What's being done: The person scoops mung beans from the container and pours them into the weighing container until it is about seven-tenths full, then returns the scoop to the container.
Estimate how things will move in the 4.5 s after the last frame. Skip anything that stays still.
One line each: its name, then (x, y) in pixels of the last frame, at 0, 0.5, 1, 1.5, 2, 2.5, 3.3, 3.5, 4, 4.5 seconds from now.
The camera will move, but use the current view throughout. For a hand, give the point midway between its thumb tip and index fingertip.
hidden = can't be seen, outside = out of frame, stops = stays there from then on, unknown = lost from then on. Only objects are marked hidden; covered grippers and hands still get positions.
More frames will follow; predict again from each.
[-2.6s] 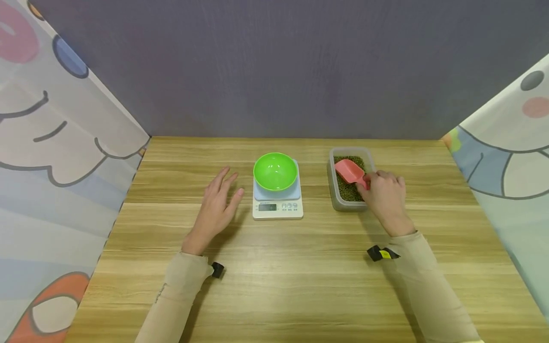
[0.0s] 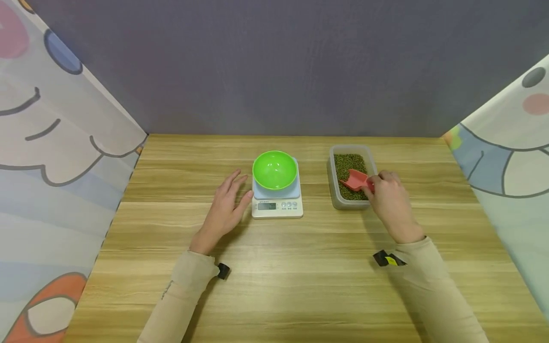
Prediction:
pink plastic scoop: (358, 180) (357, 180) (359, 178) (358, 177) (358, 176) (361, 172) (337, 164) (328, 164) (309, 161) (299, 162)
right hand: (370, 187) (369, 189) (374, 188) (373, 188) (375, 187) (377, 185) (355, 174) (346, 172) (325, 165) (315, 163)

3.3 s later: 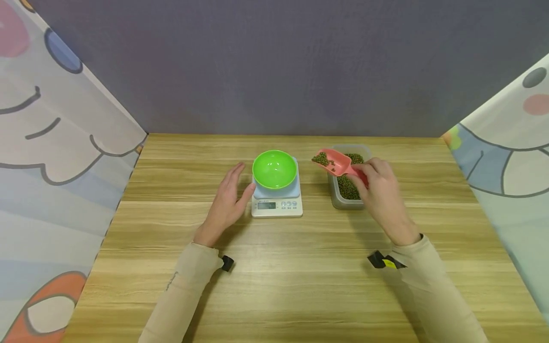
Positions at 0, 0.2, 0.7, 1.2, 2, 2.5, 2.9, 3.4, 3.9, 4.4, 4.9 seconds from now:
pink plastic scoop: (336, 163) (327, 163) (308, 161) (299, 162) (299, 161) (304, 163) (318, 163) (337, 162) (351, 165) (355, 167) (357, 170)
right hand: (354, 173) (345, 172) (325, 164) (315, 163) (314, 161) (321, 164) (337, 166) (359, 170) (371, 173) (375, 176) (377, 179)

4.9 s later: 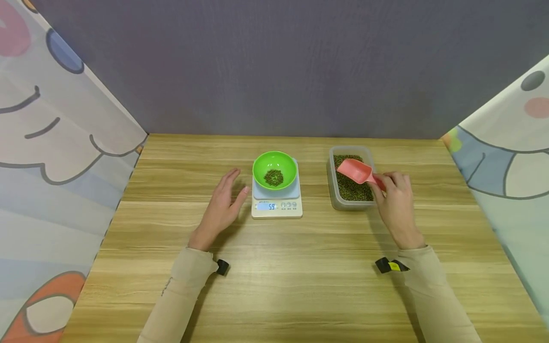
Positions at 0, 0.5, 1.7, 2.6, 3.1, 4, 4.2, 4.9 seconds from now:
pink plastic scoop: (357, 171) (361, 179) (353, 178) (353, 175) (355, 173) (357, 171) (356, 169) (345, 165)
right hand: (376, 181) (377, 186) (364, 185) (365, 183) (368, 182) (370, 180) (371, 179) (361, 175)

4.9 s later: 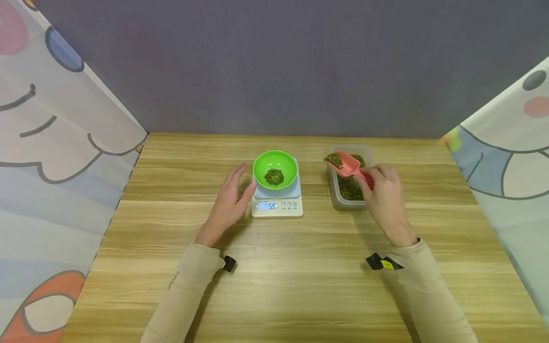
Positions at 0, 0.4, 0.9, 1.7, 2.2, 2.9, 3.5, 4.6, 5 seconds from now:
pink plastic scoop: (346, 165) (327, 165) (310, 165) (302, 166) (300, 167) (305, 167) (325, 165) (358, 171) (358, 175)
right hand: (362, 175) (344, 175) (327, 171) (318, 170) (315, 170) (322, 170) (345, 172) (376, 180) (375, 183)

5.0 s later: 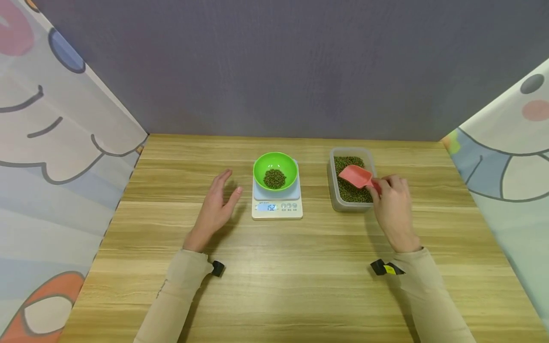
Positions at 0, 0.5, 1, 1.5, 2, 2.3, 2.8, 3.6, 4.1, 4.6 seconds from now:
pink plastic scoop: (358, 177) (354, 176) (352, 174) (350, 172) (350, 170) (350, 170) (352, 169) (355, 171) (357, 167) (355, 164)
right hand: (375, 185) (369, 182) (364, 180) (361, 179) (359, 178) (359, 178) (363, 179) (368, 181) (371, 179) (369, 176)

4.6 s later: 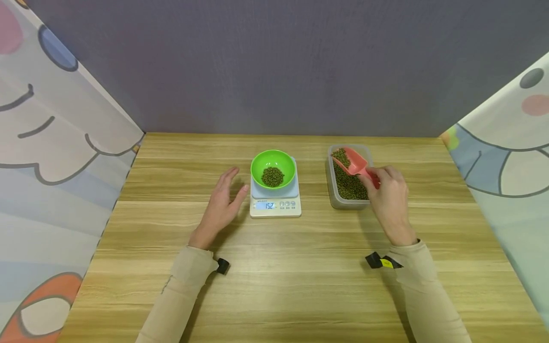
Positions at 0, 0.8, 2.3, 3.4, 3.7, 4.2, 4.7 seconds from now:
pink plastic scoop: (353, 162) (314, 163) (296, 162) (318, 162) (335, 161) (354, 162) (360, 170)
left hand: (239, 177) (247, 172) (254, 169) (249, 171) (244, 173) (238, 177) (235, 178)
right hand: (368, 174) (332, 173) (313, 165) (338, 168) (354, 169) (372, 173) (378, 179)

